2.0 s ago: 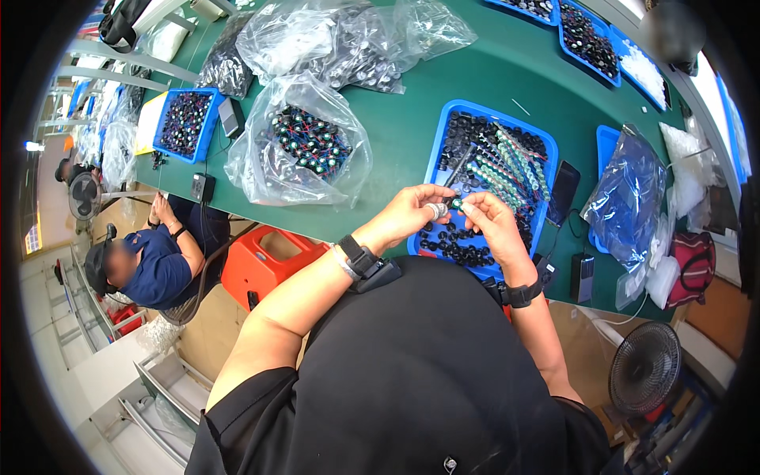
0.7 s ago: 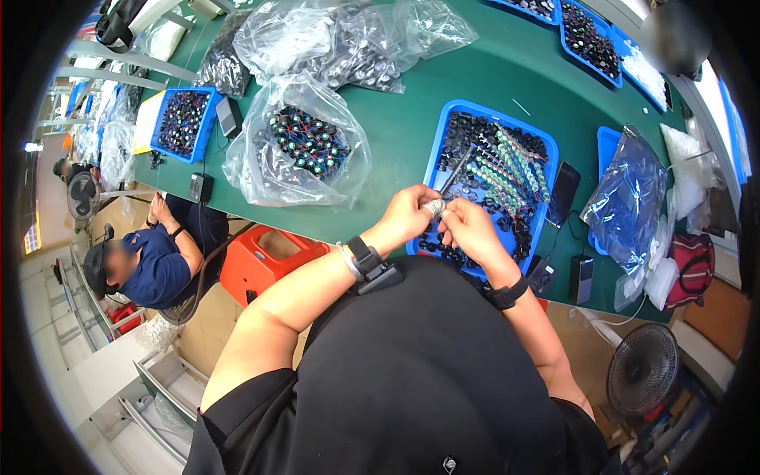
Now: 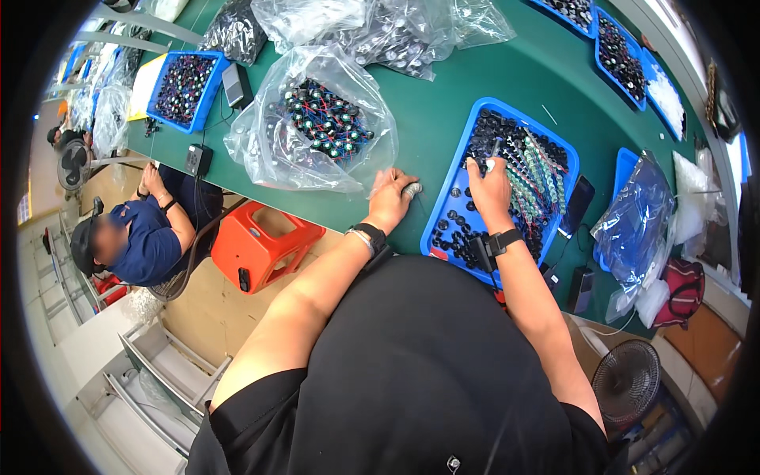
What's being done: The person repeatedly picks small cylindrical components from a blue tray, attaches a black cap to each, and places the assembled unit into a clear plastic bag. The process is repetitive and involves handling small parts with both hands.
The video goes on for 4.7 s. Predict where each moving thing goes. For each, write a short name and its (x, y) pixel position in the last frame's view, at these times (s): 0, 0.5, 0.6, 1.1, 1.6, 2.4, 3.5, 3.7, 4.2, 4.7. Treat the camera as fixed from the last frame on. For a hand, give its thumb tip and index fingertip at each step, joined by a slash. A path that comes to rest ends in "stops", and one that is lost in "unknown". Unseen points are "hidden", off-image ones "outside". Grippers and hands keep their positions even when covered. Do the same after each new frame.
slim metal press tool: (488, 157) (492, 155) (461, 167) (425, 192) (408, 185) (414, 185) (419, 187) (415, 185) stops
right hand: (473, 163)/(490, 166) (489, 169)/(496, 164) (469, 181)/(475, 176) (434, 201)/(438, 192) (424, 181)/(423, 182) (431, 196)/(429, 191) (433, 194)/(437, 190) (432, 189)/(433, 190) (417, 189)/(416, 190) (429, 188)/(428, 186)

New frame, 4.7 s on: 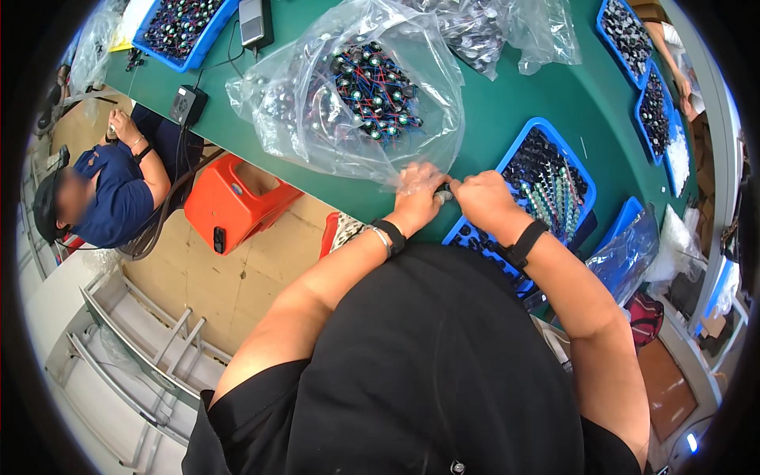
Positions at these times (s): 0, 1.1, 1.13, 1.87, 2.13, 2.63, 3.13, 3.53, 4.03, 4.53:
slim metal press tool: (450, 182) (494, 220) stops
small round wired component: (445, 194) (467, 200) (469, 202) (487, 223) (491, 220) (495, 214) (496, 217) (494, 218) (489, 216) (481, 204)
left hand: (440, 193)/(449, 183) (464, 211)/(472, 192) (467, 214)/(475, 193) (480, 236)/(492, 217) (484, 229)/(492, 210) (489, 230)/(497, 205) (489, 229)/(496, 206) (486, 228)/(493, 207) (483, 229)/(489, 208) (474, 211)/(473, 190)
right hand: (464, 195)/(462, 191) (509, 213)/(512, 209) (507, 212)/(510, 207) (496, 227)/(499, 223) (501, 225)/(507, 219) (536, 216)/(532, 208) (509, 222)/(497, 216) (506, 224)/(497, 219) (495, 221)/(489, 217) (508, 212)/(495, 207)

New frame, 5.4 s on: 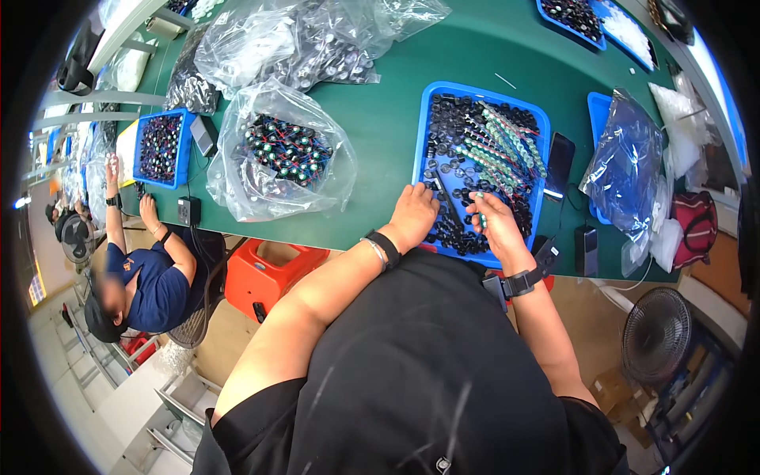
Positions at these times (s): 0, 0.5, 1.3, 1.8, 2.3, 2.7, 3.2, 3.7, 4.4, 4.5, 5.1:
slim metal press tool: (448, 198) (448, 198) (448, 198) (448, 198) (448, 198) (448, 198) (448, 198) (446, 187) (392, 197) (389, 195) (417, 181)
small round wired component: (477, 197) (455, 189) (440, 183) (447, 189) (401, 161) (327, 156) (363, 184) (387, 198) stops
left hand: (427, 215)/(432, 204) (445, 206)/(447, 184) (440, 198)/(440, 173) (441, 190)/(441, 172) (401, 162)/(396, 155) (322, 161)/(323, 150) (357, 183)/(359, 175) (379, 191)/(378, 177) (387, 207)/(387, 191) (386, 207)/(387, 192) (389, 201)/(388, 194)
right hand: (477, 195)/(470, 195) (467, 192)/(460, 190) (452, 187)/(451, 186) (450, 188)/(450, 189) (435, 198)/(430, 193) (471, 188)/(467, 184) (460, 197)/(462, 191) (441, 190)/(451, 184) (406, 206)/(404, 198) (403, 207)/(401, 200) (385, 218)/(383, 213)

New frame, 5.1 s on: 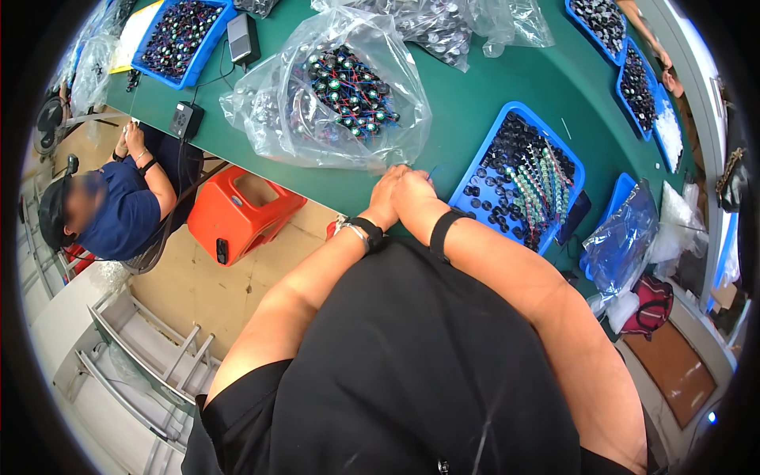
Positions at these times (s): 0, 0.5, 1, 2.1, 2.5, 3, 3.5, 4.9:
slim metal press tool: (464, 183) (493, 183) hidden hidden hidden (497, 210) (497, 210) hidden
small round wired component: (427, 187) (433, 187) (470, 207) (471, 217) (467, 212) hidden hidden hidden
small round wired component: hidden hidden hidden hidden hidden (512, 210) (503, 228) (501, 209)
left hand: (422, 187)/(421, 179) (428, 198)/(432, 183) (468, 221)/(473, 202) (467, 230)/(474, 210) (460, 222)/(465, 207) (443, 185)/(445, 165) (473, 206)/(476, 198) (492, 219)/(498, 194)
right hand: (416, 204)/(412, 197) (496, 196)/(499, 188) (498, 201)/(483, 200) (493, 219)/(476, 221) (494, 215)/(475, 213) (519, 216)/(510, 209) (512, 223)/(502, 215) (509, 215)/(505, 212)

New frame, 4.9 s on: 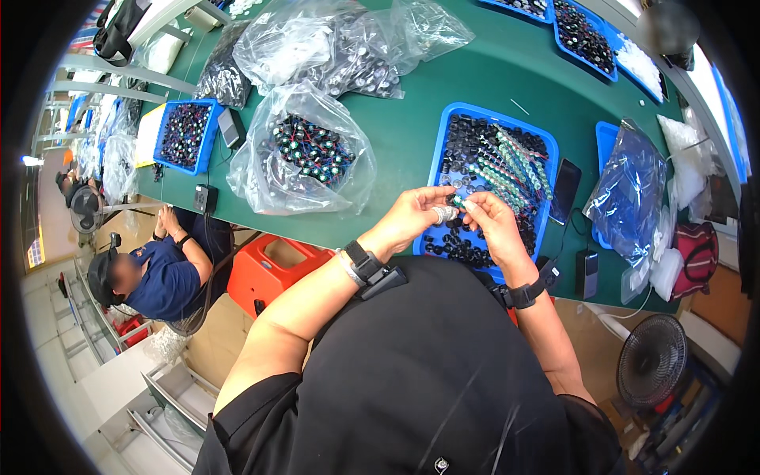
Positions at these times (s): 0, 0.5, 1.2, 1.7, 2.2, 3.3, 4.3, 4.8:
slim metal press tool: hidden hidden hidden (461, 196) (428, 194) (409, 201) (457, 181) (457, 181)
small round wired component: (457, 201) (452, 200) (419, 179) (409, 202) (404, 198) (406, 207) (426, 208) hidden
left hand: (450, 213)/(454, 190) (448, 209)/(450, 190) (418, 183)/(415, 176) (406, 205)/(406, 195) (396, 208)/(398, 189) (404, 207)/(405, 194) (423, 218)/(425, 201) (363, 178)/(357, 155)
right hand: (468, 204)/(466, 204) (461, 204)/(459, 206) (459, 203)/(456, 203) (462, 200)/(472, 191) (433, 205)/(441, 200) (418, 213)/(417, 201) (429, 207)/(425, 207) (481, 208)/(477, 201)

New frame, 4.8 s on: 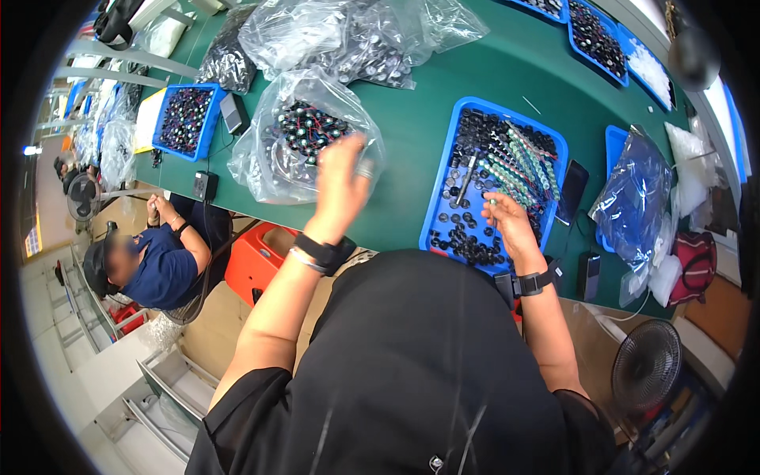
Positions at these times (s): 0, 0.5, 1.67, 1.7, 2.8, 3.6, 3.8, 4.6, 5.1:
small round wired component: (490, 199) (489, 219) (468, 201) (467, 201) (435, 191) (306, 137) hidden hidden hidden
small round wired component: hidden hidden hidden hidden hidden (482, 204) (487, 203) (473, 211) (459, 203)
left hand: (371, 169)/(366, 146) (449, 219)/(455, 209) (461, 215)/(460, 195) (461, 215)/(460, 194) (427, 189)/(426, 180) (317, 139)/(306, 129) (348, 142)/(340, 118) (451, 212)/(458, 199) (449, 211)/(456, 195)
right hand: (489, 205)/(484, 197) (492, 222)/(487, 217) (475, 205)/(470, 200) (475, 205)/(470, 200) (446, 211)/(442, 208) (481, 205)/(481, 201) (488, 203)/(485, 201) (481, 212)/(475, 208) (468, 204)/(464, 202)

